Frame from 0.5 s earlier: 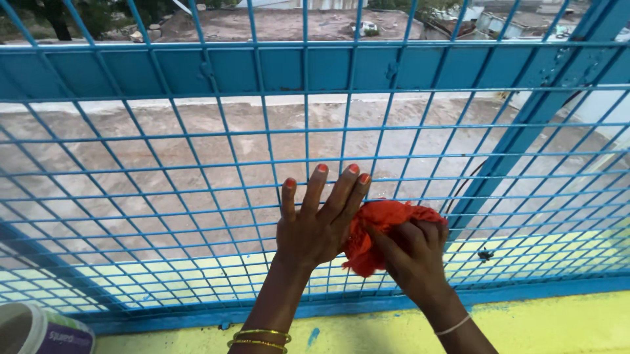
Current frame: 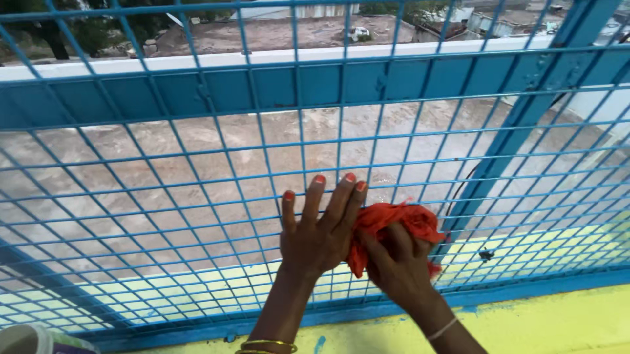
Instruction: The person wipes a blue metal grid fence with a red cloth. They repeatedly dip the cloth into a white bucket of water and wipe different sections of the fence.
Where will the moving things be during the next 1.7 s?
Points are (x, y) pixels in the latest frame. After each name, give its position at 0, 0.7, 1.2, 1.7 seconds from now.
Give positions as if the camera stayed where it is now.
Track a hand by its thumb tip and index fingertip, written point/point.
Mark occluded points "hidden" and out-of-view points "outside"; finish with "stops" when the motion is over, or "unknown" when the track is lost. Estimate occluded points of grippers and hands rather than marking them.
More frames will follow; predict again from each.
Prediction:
red cloth: (394, 228) outside (473, 263) outside
left hand: (356, 215)/(361, 183) (404, 214)/(395, 188) (467, 212)/(473, 178) (457, 212)/(460, 180)
right hand: (374, 255)/(368, 237) outside (448, 268)/(447, 250) outside

